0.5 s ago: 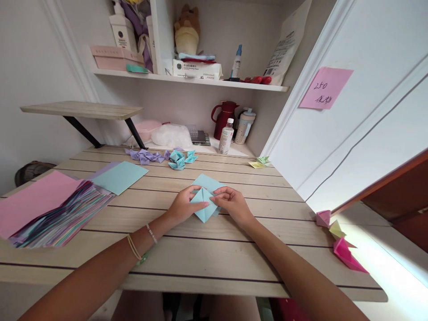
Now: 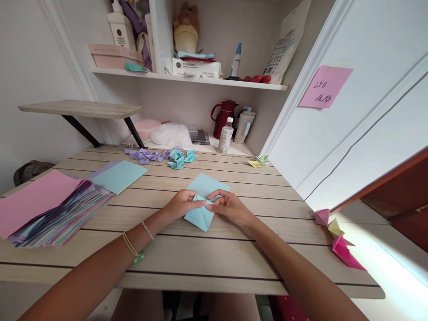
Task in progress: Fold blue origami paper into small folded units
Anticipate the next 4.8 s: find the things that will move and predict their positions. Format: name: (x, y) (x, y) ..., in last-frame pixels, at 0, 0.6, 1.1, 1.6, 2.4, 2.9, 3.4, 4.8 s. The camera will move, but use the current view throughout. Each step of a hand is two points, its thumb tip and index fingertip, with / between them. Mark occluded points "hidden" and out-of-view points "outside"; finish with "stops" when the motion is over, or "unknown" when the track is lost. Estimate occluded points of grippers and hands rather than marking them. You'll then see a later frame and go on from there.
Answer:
small folded blue origami unit: (201, 213) (216, 199) (212, 187) (209, 191) (210, 191) (206, 194) stops
left hand: (207, 202)/(204, 205) (207, 197)/(205, 209) (206, 197)/(206, 202) (203, 195)/(202, 190) (208, 197)/(205, 188) (209, 199)/(205, 196) (210, 205)/(208, 199) (201, 195)/(199, 192)
right hand: (211, 206)/(210, 200) (226, 184)/(222, 180) (218, 192)/(218, 197) (219, 195)/(218, 192) (219, 190)/(221, 193) (215, 194)/(218, 197) (212, 198)/(215, 192) (216, 195)/(212, 189)

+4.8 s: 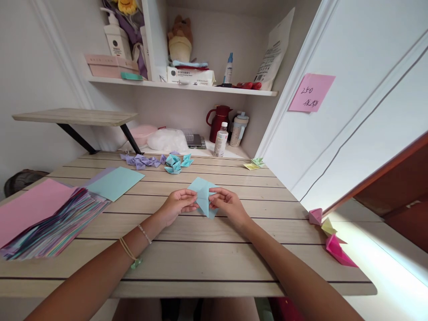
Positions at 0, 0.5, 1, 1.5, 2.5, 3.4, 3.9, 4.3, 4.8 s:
small folded blue origami unit: (203, 200) (203, 200) (205, 209) (203, 207) (206, 202) (204, 214) (207, 206) (207, 207) (204, 199)
left hand: (197, 199)/(196, 196) (197, 199)/(196, 197) (200, 202)/(201, 198) (201, 201)/(199, 192) (199, 201)/(197, 200) (204, 204)/(203, 205) (206, 207)/(201, 208) (207, 210)/(203, 206) (201, 197)/(198, 198)
right hand: (212, 199)/(208, 193) (211, 202)/(208, 195) (213, 207)/(203, 203) (206, 209)/(205, 200) (214, 197)/(213, 200) (207, 205)/(207, 206) (208, 205)/(209, 199) (210, 201)/(208, 205) (211, 196)/(209, 195)

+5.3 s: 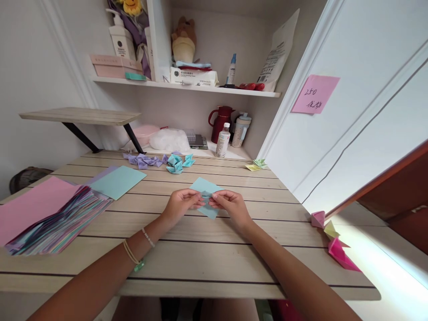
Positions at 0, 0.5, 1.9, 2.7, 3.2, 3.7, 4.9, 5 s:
left hand: (202, 196)/(202, 197) (202, 196)/(200, 189) (208, 210)/(211, 212) (203, 204)/(203, 192) (204, 203)/(207, 196) stops
right hand: (215, 197)/(212, 197) (214, 197)/(212, 193) (208, 206)/(208, 205) (210, 203)/(208, 194) (214, 205)/(208, 191) (212, 210)/(203, 190) (210, 204)/(206, 202) (211, 204)/(207, 201)

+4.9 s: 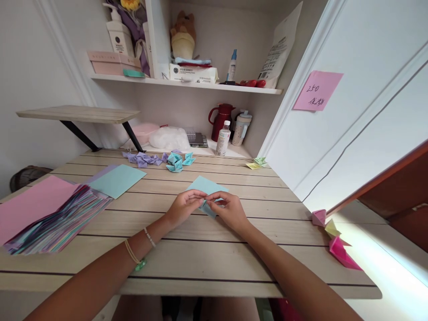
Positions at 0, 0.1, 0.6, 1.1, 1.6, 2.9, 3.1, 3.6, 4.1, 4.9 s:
left hand: (206, 201)/(207, 197) (205, 201)/(206, 195) (207, 204)/(206, 197) (206, 204)/(205, 197) (202, 201)/(202, 194) stops

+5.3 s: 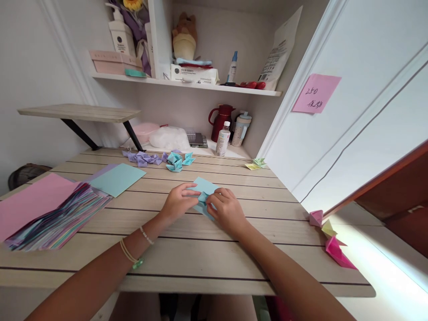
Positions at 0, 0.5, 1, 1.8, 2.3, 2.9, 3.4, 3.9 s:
small folded blue origami unit: (203, 199) (205, 200) (204, 198) (201, 196) (202, 200) (201, 192) (199, 192) (197, 167)
light blue origami paper sheet: (205, 191) (205, 191) (205, 191) (205, 191) (205, 191) (205, 191) (205, 191) (195, 194)
left hand: (198, 202)/(198, 187) (201, 195)/(200, 187) (206, 205)/(203, 199) (206, 199)/(205, 198) (208, 205)/(205, 205) (194, 186)/(198, 186) (196, 188)/(202, 185) (200, 213)/(198, 192)
right hand: (210, 203)/(208, 207) (214, 201)/(212, 203) (209, 203)/(211, 202) (205, 204)/(208, 196) (205, 206)/(210, 202) (215, 198)/(210, 199) (212, 200)/(207, 196) (205, 172)/(206, 171)

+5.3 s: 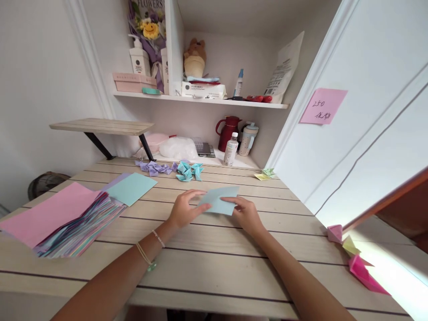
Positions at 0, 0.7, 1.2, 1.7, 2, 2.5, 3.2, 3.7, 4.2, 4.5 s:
light blue origami paper sheet: (219, 200) (220, 194) (219, 207) (221, 214) (221, 216) (224, 220) (224, 217) (223, 213) (214, 208) (214, 209)
left hand: (210, 207)/(208, 195) (208, 205)/(207, 199) (213, 208)/(207, 196) (218, 211)/(215, 211) (219, 214)/(215, 214) (221, 215)/(218, 217) (220, 213)/(219, 215) (219, 211)/(217, 214) (213, 209)/(209, 211) (212, 208)/(208, 212)
right hand: (230, 208)/(222, 200) (230, 206)/(228, 201) (228, 206)/(228, 197) (222, 211)/(225, 197) (223, 208)/(226, 196) (224, 207)/(228, 195) (227, 202)/(228, 195) (226, 200)/(227, 195) (213, 219)/(210, 200) (211, 226)/(207, 204)

